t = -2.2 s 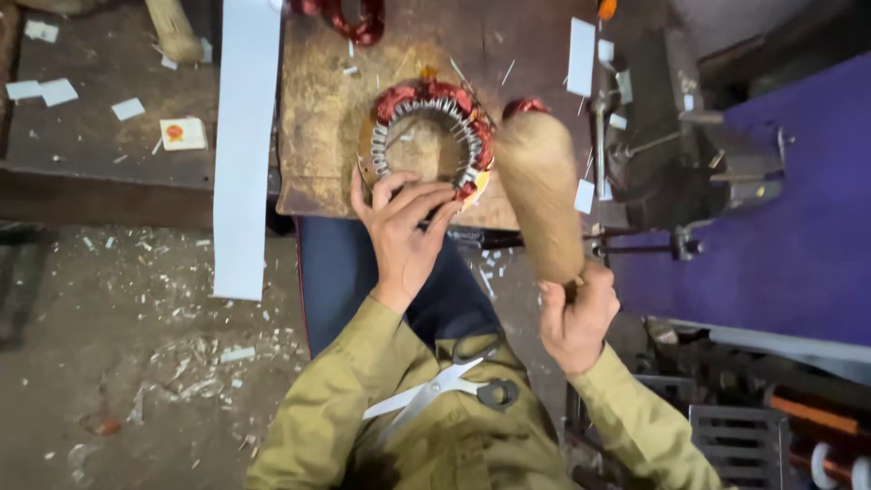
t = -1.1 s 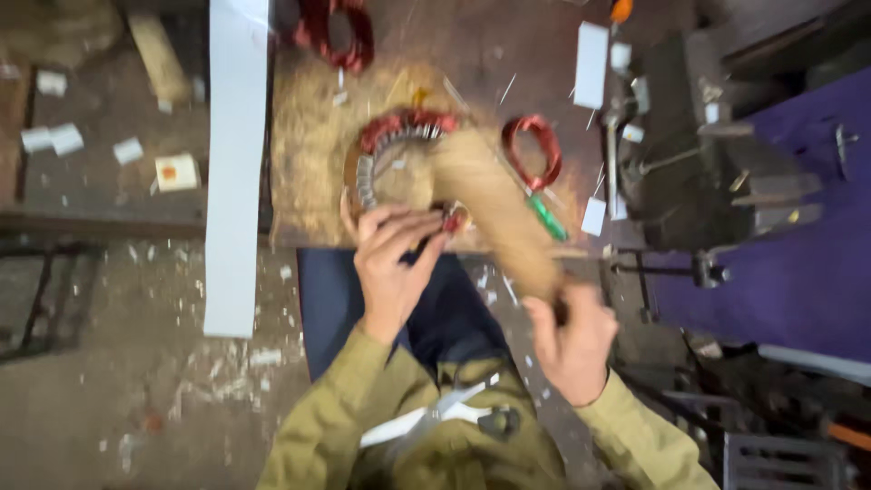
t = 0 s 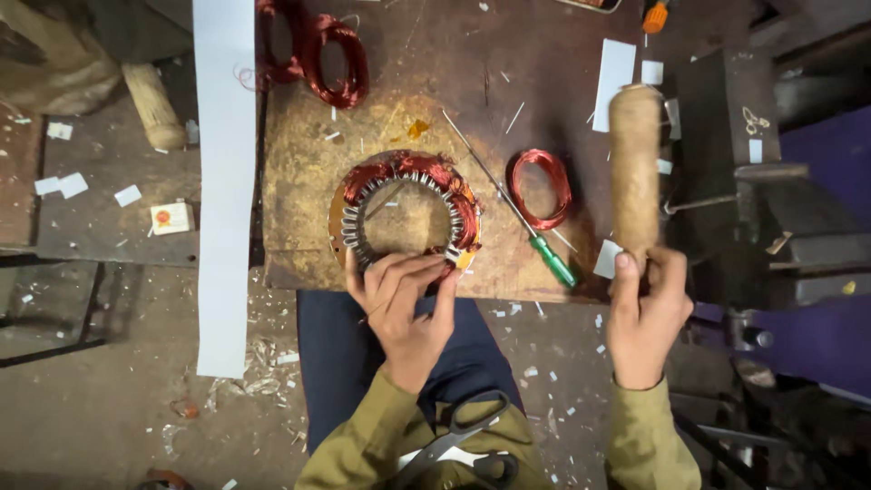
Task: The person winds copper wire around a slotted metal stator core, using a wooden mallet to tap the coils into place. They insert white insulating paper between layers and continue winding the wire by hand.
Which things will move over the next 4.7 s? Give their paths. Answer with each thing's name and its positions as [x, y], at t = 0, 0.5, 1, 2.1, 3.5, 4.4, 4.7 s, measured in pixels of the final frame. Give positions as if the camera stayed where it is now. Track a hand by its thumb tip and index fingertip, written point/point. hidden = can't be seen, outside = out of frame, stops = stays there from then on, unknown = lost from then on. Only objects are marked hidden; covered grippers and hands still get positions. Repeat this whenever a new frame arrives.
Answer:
slotted metal stator with copper coils: [404, 218] [411, 219] [411, 220] [419, 167] [381, 202] [418, 205] [424, 202]
wooden mallet: [636, 184] [592, 189] [592, 189] [592, 189] [592, 189] [563, 223] [579, 227]
left hand: [454, 274]/[439, 270] [422, 299]/[411, 260] [425, 303]/[416, 268] [383, 184]/[366, 173] [417, 283]/[399, 231] [463, 264]/[452, 242] [467, 267]/[459, 242]
right hand: [624, 255]/[641, 255] [559, 298]/[573, 298] [447, 292]/[450, 249] [413, 209]/[465, 141] [529, 240]/[537, 226] [609, 318]/[626, 282] [638, 323]/[658, 275]

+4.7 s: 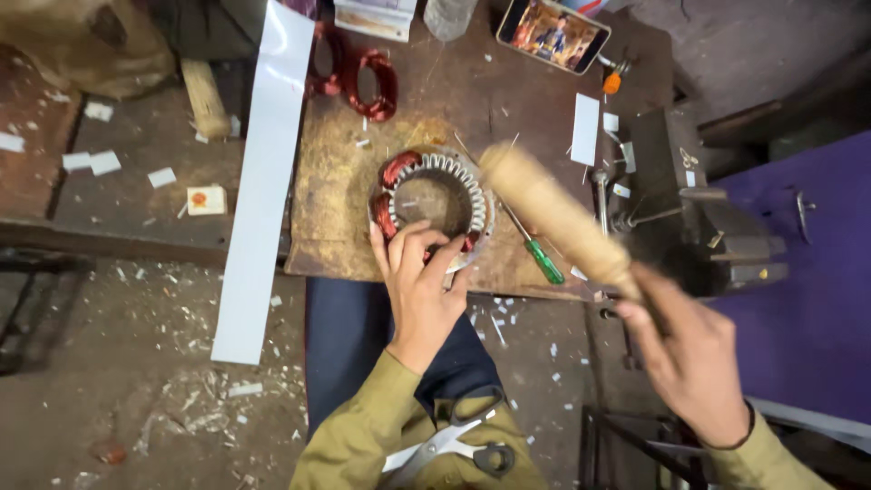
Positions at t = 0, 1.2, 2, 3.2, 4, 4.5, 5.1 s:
slotted metal stator with copper coils: [433, 208] [435, 211] [438, 212] [420, 218] [408, 220] stops
wooden mallet: [565, 229] [566, 253] [618, 160] [533, 269] [497, 251] [471, 272] [502, 235]
left hand: [466, 267]/[463, 243] [471, 270]/[464, 246] [473, 268]/[446, 250] [459, 273]/[429, 255] [451, 276]/[435, 252] [451, 273]/[421, 247] [458, 266]/[430, 245]
right hand: [615, 304]/[628, 265] [629, 328]/[636, 288] [666, 283]/[672, 242] [549, 343]/[563, 321] [540, 324]/[550, 296] [526, 336]/[536, 312] [530, 312]/[543, 286]

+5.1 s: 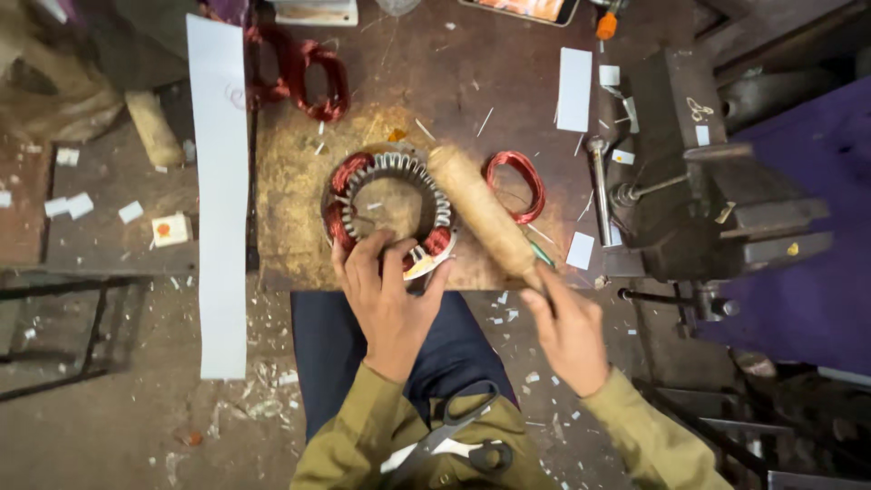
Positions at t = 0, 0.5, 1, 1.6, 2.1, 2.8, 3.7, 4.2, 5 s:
slotted metal stator with copper coils: [389, 212] [387, 208] [388, 212] [402, 204] [428, 227] [445, 208] [428, 198] [418, 193] [419, 200]
wooden mallet: [490, 220] [610, 149] [568, 156] [575, 155] stops
left hand: [446, 259]/[408, 242] [439, 245]/[429, 241] [446, 251]/[427, 237] [381, 167]/[375, 129] [411, 244]/[423, 200] [477, 221]/[440, 171] [441, 206]/[405, 160] [435, 200]/[395, 158] [434, 208]/[395, 167]
right hand: [530, 300]/[542, 271] [617, 226]/[629, 208] [584, 224]/[606, 201] [484, 226]/[475, 227] [476, 276]/[477, 279] [479, 245]/[494, 231] [484, 262]/[490, 256] [486, 267]/[507, 248] [466, 314]/[474, 321]

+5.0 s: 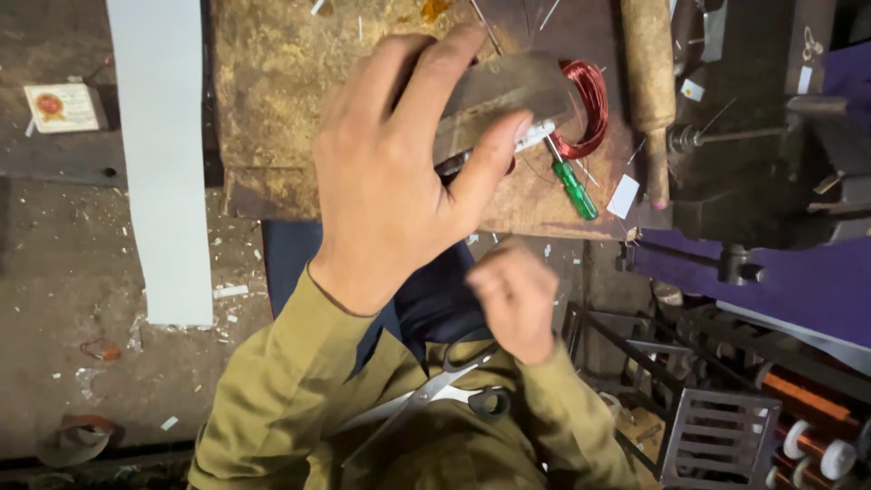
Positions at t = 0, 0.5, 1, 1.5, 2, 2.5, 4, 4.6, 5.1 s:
slotted metal stator with copper coils: [493, 112] [490, 143] [460, 147] [432, 139] [428, 133] [437, 132] [434, 125] [461, 121] [460, 136]
left hand: [511, 127]/[468, 51] [530, 129]/outside [435, 193]/[408, 144] [413, 184]/[383, 117] [385, 114]/[388, 98] [383, 126]/[403, 105] [398, 194]/[382, 106] [411, 185]/[392, 100] [403, 196]/[393, 109]
right hand: [480, 256]/[484, 263] [502, 231]/[558, 183] [504, 256]/[523, 252] [427, 221]/[432, 202] [468, 204]/[456, 197] [470, 194]/[441, 178] [445, 207]/[434, 191] [465, 186]/[447, 149] [450, 202]/[444, 165]

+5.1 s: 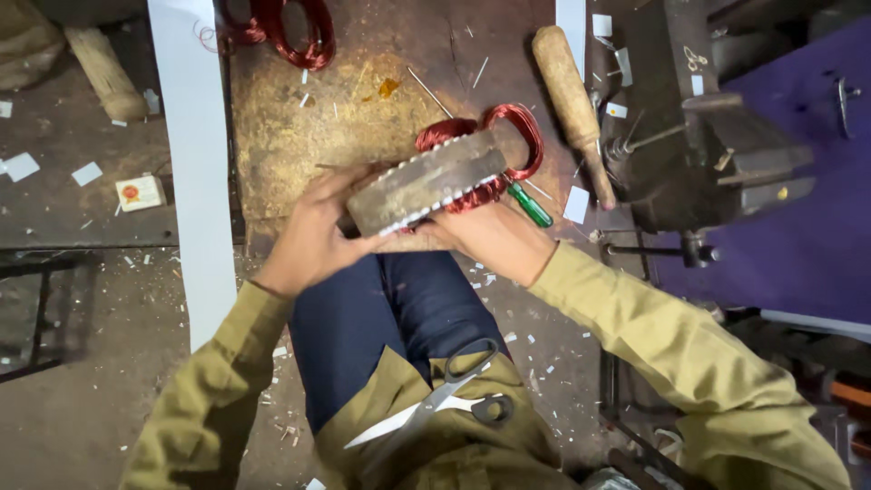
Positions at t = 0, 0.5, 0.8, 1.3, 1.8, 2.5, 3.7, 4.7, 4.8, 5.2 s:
slotted metal stator with copper coils: [429, 181] [428, 189] [427, 175] [390, 203] [389, 179] [392, 176] [383, 199] [366, 203] [372, 195] [366, 180]
left hand: [390, 236]/[372, 169] [368, 186]/[368, 152] [360, 182]/[377, 174] [343, 184]/[344, 161] [370, 192]/[367, 145] [382, 164]/[372, 168] [379, 176]/[377, 180] [315, 230]/[317, 258] [322, 215]/[317, 252] [356, 190]/[357, 150]
right hand: [429, 235]/[420, 206] [444, 252]/[429, 232] [499, 245]/[507, 235] [444, 214]/[445, 199] [439, 208]/[447, 196] [411, 196]/[435, 159] [429, 208]/[438, 157] [414, 207]/[423, 199] [419, 205]/[425, 194] [413, 194]/[424, 189]

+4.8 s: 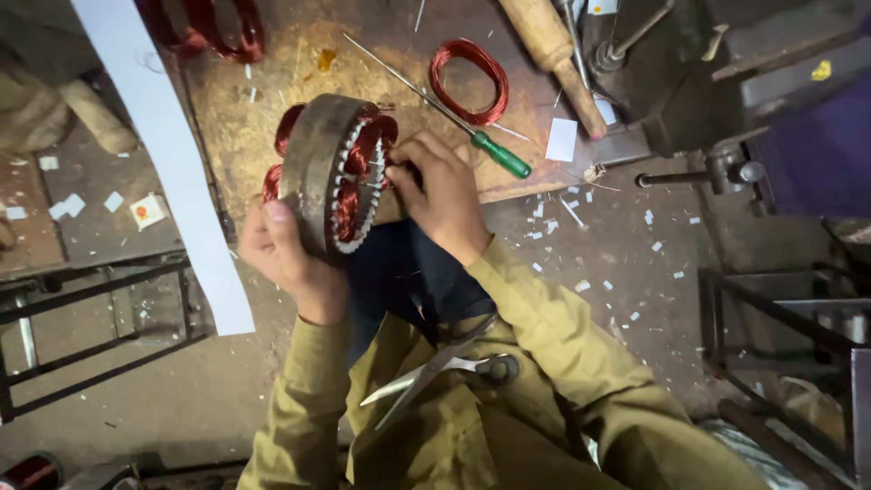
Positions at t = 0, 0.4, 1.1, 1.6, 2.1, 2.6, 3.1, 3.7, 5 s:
slotted metal stator with copper coils: [331, 174] [329, 159] [335, 162] [378, 134] [372, 142] [372, 142] [384, 118] [398, 112] [403, 106]
left hand: [271, 207]/[292, 239] [324, 171]/[317, 130] [332, 141]/[324, 152] [292, 135]/[320, 174] [421, 221]/[419, 187] [409, 173]/[434, 150] [397, 168]/[438, 144] [390, 167]/[436, 147] [439, 175]/[450, 151]
right hand: [393, 172]/[398, 159] [381, 163]/[393, 155] [395, 171]/[403, 159] [455, 168]/[460, 162] [441, 173]/[440, 162] [440, 138]/[450, 137] [446, 152]/[446, 143] [446, 153]/[449, 148] [442, 157]/[442, 147]

